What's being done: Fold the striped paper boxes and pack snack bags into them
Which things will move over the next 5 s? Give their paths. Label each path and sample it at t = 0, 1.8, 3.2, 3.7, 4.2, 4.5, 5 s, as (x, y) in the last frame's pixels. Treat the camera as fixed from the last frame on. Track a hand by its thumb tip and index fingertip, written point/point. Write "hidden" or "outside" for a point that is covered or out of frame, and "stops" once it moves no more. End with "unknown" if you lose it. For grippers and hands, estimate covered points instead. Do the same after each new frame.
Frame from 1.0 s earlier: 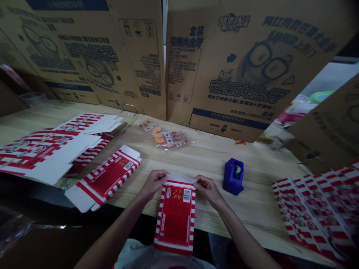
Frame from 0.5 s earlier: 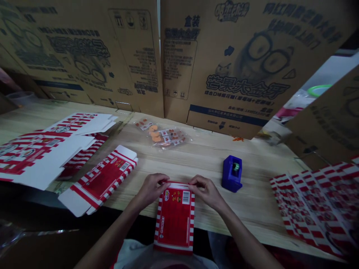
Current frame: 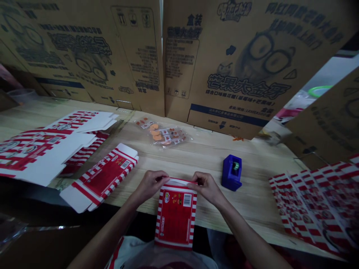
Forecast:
red-and-white striped paper box: (177, 214) (159, 203) (152, 214) (162, 189) (162, 190) (155, 190) (153, 186)
clear snack bag: (169, 136) (169, 136) (169, 136) (165, 136) (171, 139) (187, 155) (197, 189)
left hand: (168, 179)/(169, 182) (159, 171)/(159, 167) (166, 177)/(167, 178) (145, 195)/(144, 180) (163, 202)/(172, 178) (159, 207)/(162, 176) (161, 198)/(161, 171)
right hand: (187, 185)/(193, 187) (236, 187)/(234, 190) (174, 186)/(176, 188) (160, 132)/(159, 132) (161, 137)/(161, 134) (190, 144)/(188, 141) (188, 171)/(182, 165)

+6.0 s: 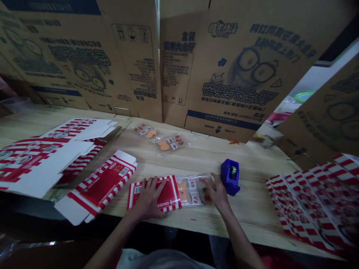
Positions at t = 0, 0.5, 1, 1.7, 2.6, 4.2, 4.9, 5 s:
red-and-white striped paper box: (155, 194) (160, 193) (176, 220) (174, 231) (173, 231) (175, 232) (180, 235) (180, 238)
left hand: (164, 214)/(164, 181) (173, 205)/(167, 176) (167, 197)/(160, 178) (167, 196)/(163, 204) (163, 196)/(164, 196) (171, 199)/(170, 198) (178, 202)/(177, 200) (179, 204)/(178, 201)
right hand: (207, 179)/(208, 174) (189, 191)/(193, 185) (190, 193)/(193, 181) (188, 198)/(186, 203) (183, 195)/(184, 192) unknown

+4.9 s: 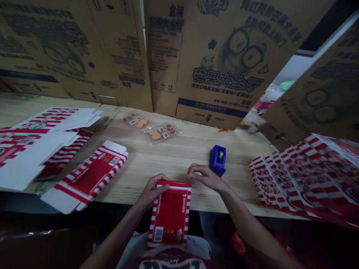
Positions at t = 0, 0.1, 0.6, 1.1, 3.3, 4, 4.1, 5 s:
red-and-white striped paper box: (89, 176) (89, 176) (89, 176) (89, 176) (120, 159) (169, 183) (172, 177) (166, 201)
left hand: (169, 185)/(168, 183) (170, 186)/(169, 184) (168, 187)/(167, 185) (168, 192)/(168, 183) (129, 169)/(112, 141) (159, 171)/(159, 173) (161, 177)/(158, 182) (157, 175)/(157, 169)
right hand: (191, 177)/(192, 182) (180, 181)/(182, 186) (170, 189)/(172, 181) (171, 186)/(173, 188) (214, 169)/(215, 158) (182, 169)/(179, 168) (183, 166)/(181, 165) (181, 175)/(180, 169)

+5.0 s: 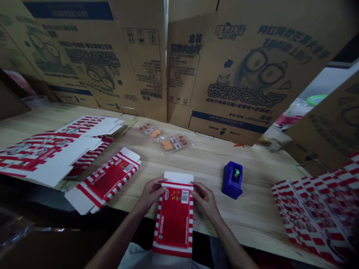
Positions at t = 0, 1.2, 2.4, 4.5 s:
red-and-white striped paper box: (175, 217) (176, 223) (176, 225) (151, 216)
left hand: (167, 187)/(168, 181) (167, 188)/(167, 192) (169, 196)/(168, 198) (168, 181)/(167, 180)
right hand: (192, 190)/(191, 183) (188, 192)/(188, 190) (183, 196)/(190, 201) unknown

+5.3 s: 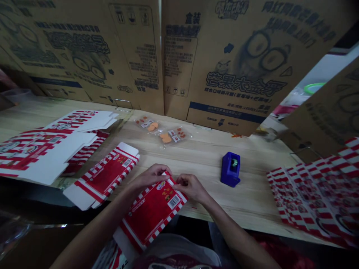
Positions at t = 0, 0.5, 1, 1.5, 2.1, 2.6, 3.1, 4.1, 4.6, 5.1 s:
red-and-white striped paper box: (151, 211) (158, 187) (158, 189) (153, 185) (151, 185) (154, 188) (156, 188) (179, 217) (177, 219) (177, 220)
clear snack bag: (173, 136) (173, 136) (173, 139) (196, 163) (202, 176) (191, 176) (187, 177) hidden hidden hidden
left hand: (170, 178)/(171, 178) (145, 162)/(143, 160) (154, 198)/(163, 184) (163, 201)/(164, 170) (160, 195)/(158, 168) (167, 201)/(163, 171) (168, 203)/(164, 172) (171, 195)/(171, 181) (166, 185)/(164, 184) (169, 185)/(169, 189)
right hand: (173, 187)/(177, 184) (167, 151)/(170, 154) (165, 136)/(164, 136) (192, 144)/(193, 147) (196, 160)/(188, 157) (178, 176)/(171, 174) (196, 174)/(196, 168) (193, 191)/(192, 185) (190, 188)/(189, 183) (187, 188)/(188, 187)

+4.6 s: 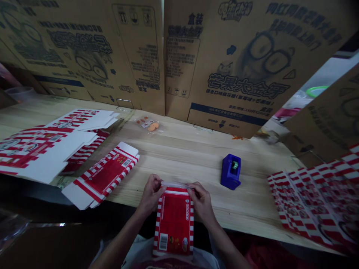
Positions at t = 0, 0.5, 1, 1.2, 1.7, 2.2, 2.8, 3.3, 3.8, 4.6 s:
red-and-white striped paper box: (175, 221) (175, 222) (175, 222) (173, 224) (177, 221) (177, 221) (179, 224) (182, 227) (179, 228) (184, 221)
left hand: (165, 186)/(163, 185) (168, 187)/(167, 190) (167, 190)/(167, 190) (167, 190)/(169, 192) (171, 189)/(171, 191) (173, 189)/(172, 191) (177, 190)/(176, 193) (182, 192)/(181, 195) (178, 193)/(178, 195) (177, 207)/(174, 199)
right hand: (189, 190)/(188, 185) (186, 190)/(187, 188) (187, 190)/(187, 193) (187, 193)/(186, 197) (239, 176)/(238, 178) unknown

